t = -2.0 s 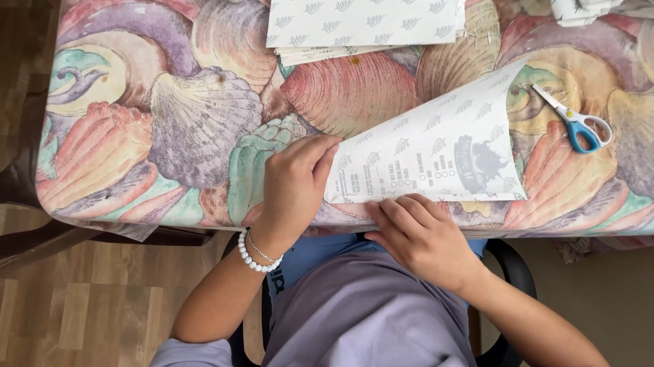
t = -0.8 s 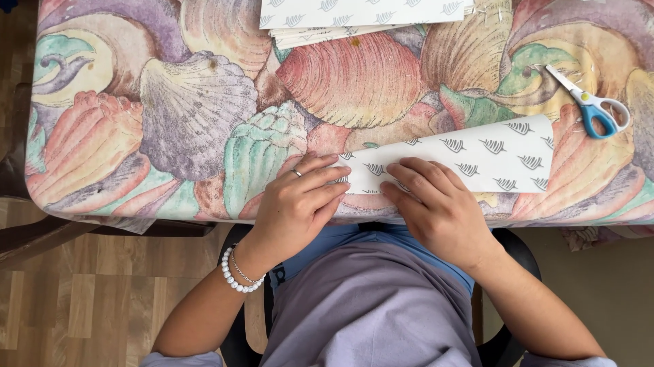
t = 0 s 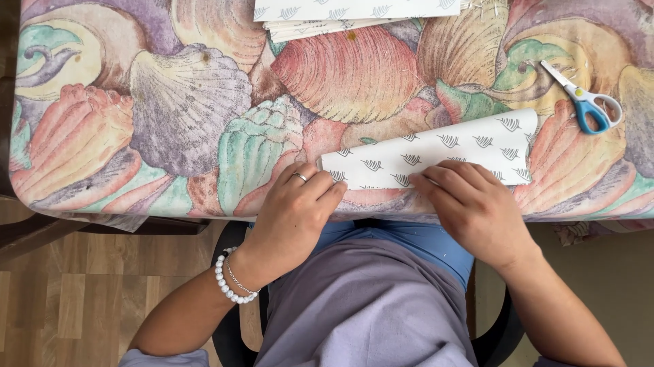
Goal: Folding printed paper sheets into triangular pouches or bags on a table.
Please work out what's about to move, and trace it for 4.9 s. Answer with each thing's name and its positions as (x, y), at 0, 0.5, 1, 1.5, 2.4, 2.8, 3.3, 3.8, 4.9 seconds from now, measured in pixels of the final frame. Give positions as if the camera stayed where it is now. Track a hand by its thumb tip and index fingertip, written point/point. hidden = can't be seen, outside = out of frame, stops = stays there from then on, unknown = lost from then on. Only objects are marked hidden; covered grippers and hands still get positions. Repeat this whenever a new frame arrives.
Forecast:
left hand: (332, 191)/(344, 186) (332, 193)/(342, 186) (324, 192)/(337, 196) (327, 192)/(337, 192) (330, 192)/(335, 194) (343, 197)/(362, 188) (333, 193)/(358, 189) (332, 189)/(347, 198) (348, 193)/(362, 187)
right hand: (429, 185)/(422, 184) (439, 188)/(432, 189) (470, 189)/(451, 181) (462, 187)/(454, 183) (468, 150)/(472, 112) (438, 187)/(416, 179) (512, 185)/(478, 181) (504, 185)/(483, 182) (424, 184)/(403, 181)

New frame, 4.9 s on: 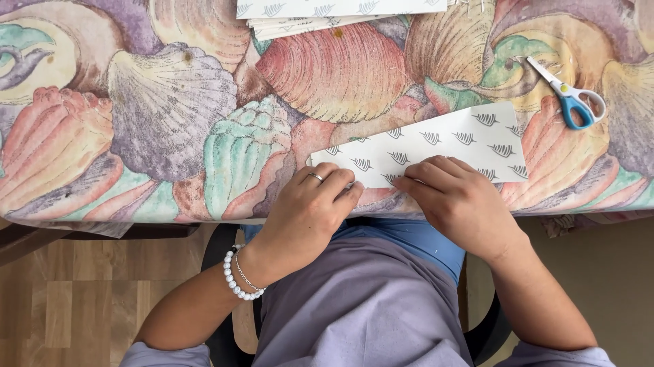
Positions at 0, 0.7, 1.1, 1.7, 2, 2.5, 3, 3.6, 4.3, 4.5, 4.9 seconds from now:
folded leaf-print paper pouch: (427, 149) (428, 148) (426, 149) (426, 148) (423, 146) (423, 149) (448, 139) outside outside stops
small bunch of printed paper sheets: (339, 7) (339, 7) (339, 7) (339, 7) (339, 7) (339, 7) (339, 7) (339, 7) (339, 7) (339, 7) outside
left hand: (342, 194)/(355, 187) (346, 186)/(352, 190) (346, 189)/(350, 194) (349, 184)/(363, 180) (349, 184)/(361, 181) (349, 186)/(362, 182) (389, 137)/(384, 133) outside outside outside outside
right hand: (417, 183)/(396, 181) (389, 165)/(385, 133) (496, 121)/(503, 102) (480, 179)/(466, 178) (436, 190)/(444, 133) (482, 122)/(478, 118) (568, 116)/(550, 91) (534, 122)/(558, 84) (331, 48)/outside (333, 24)/outside (330, 4)/outside

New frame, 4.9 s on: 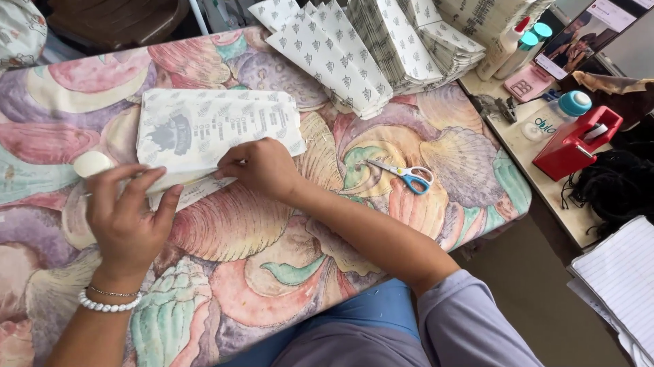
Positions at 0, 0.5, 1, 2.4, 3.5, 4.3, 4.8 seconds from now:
small bunch of printed paper sheets: (215, 131) (219, 127) (220, 130) (211, 133) (261, 251) (258, 226) (279, 216)
left hand: (177, 183)/(159, 171) (200, 198)/(210, 188) (196, 179)/(191, 170) (187, 170)/(181, 181) (204, 262)/(208, 257) (180, 268)/(189, 239) (185, 276)/(180, 247)
right hand: (216, 174)/(219, 168) (236, 150)/(233, 165) (224, 170)/(220, 167) (220, 187)/(220, 168) (315, 261)/(330, 211) (350, 225)/(396, 165) (358, 225)/(409, 170)

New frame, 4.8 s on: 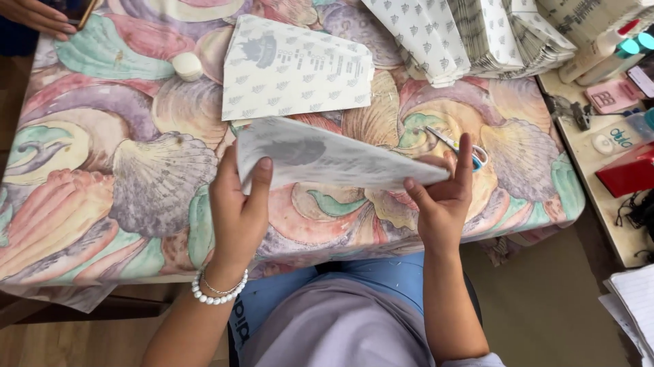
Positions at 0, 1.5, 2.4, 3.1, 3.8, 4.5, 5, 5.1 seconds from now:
small bunch of printed paper sheets: (332, 158) (342, 169) (340, 160) (345, 181) (338, 166) (330, 172) (340, 218) (340, 226)
left hand: (264, 159)/(263, 136) (252, 186)/(265, 176) (260, 167)/(263, 152) (253, 175)/(265, 170) (251, 172)/(262, 167) (258, 173)/(264, 175) (262, 220)/(265, 238) (267, 226)/(264, 207)
right hand: (407, 181)/(473, 139) (408, 194)/(478, 153) (412, 188)/(459, 148) (407, 192)/(448, 154) (399, 190)/(443, 151) (383, 161)/(400, 143) (376, 174)/(376, 178) (363, 174)/(362, 177)

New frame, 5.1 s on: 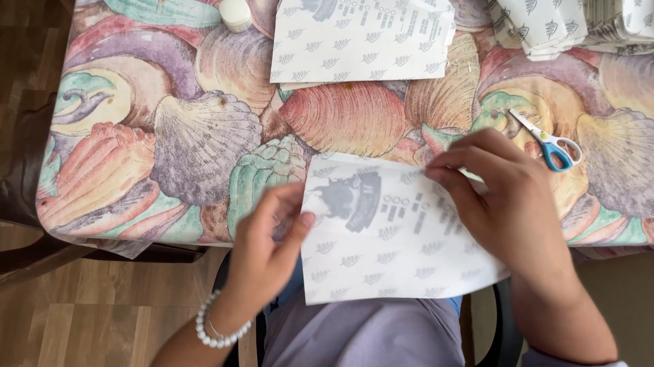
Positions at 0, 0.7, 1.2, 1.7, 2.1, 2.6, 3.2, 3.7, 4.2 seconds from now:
small bunch of printed paper sheets: (399, 226) (389, 207) (388, 210) (385, 211) (384, 211) (390, 213) stops
left hand: (314, 216)/(310, 191) (318, 149)/(320, 155) (313, 147)/(318, 157) (322, 154)/(328, 161) (324, 156)/(328, 162) (284, 141)/(313, 139) (352, 192)/(355, 155) (349, 192)/(362, 152) (346, 193)/(363, 157)
right hand: (435, 167)/(432, 170) (387, 157)/(388, 156) (393, 164)/(384, 161) (391, 168)/(372, 164) (386, 167)/(360, 162) (391, 164)/(361, 161) (467, 168)/(426, 160) (473, 176)/(427, 162) (466, 176)/(406, 159)

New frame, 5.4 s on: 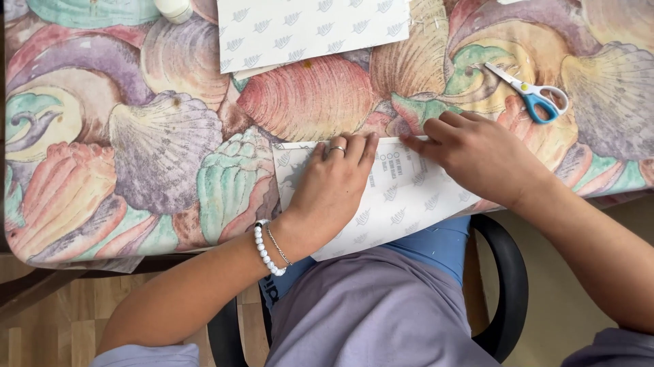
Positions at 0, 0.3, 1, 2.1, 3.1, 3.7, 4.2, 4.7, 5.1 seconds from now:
small bunch of printed paper sheets: (380, 192) (380, 193) (379, 191) (379, 190) (412, 152) (336, 120) (388, 169) (388, 155) (396, 158)
left hand: (353, 167)/(373, 134) (361, 168)/(384, 133) (361, 169)/(388, 138) (364, 170)/(385, 138) (367, 134)/(362, 126) (296, 150)/(299, 152) (257, 185)/(219, 104) (296, 146)/(300, 141) (302, 173)/(314, 165)
right hand: (432, 144)/(409, 138) (454, 145)/(437, 138) (448, 147)/(410, 139) (522, 147)/(476, 142) (461, 158)/(495, 82) (421, 237)/(435, 96) (448, 136)/(401, 98) (374, 121)/(355, 87) (351, 231)/(343, 216)

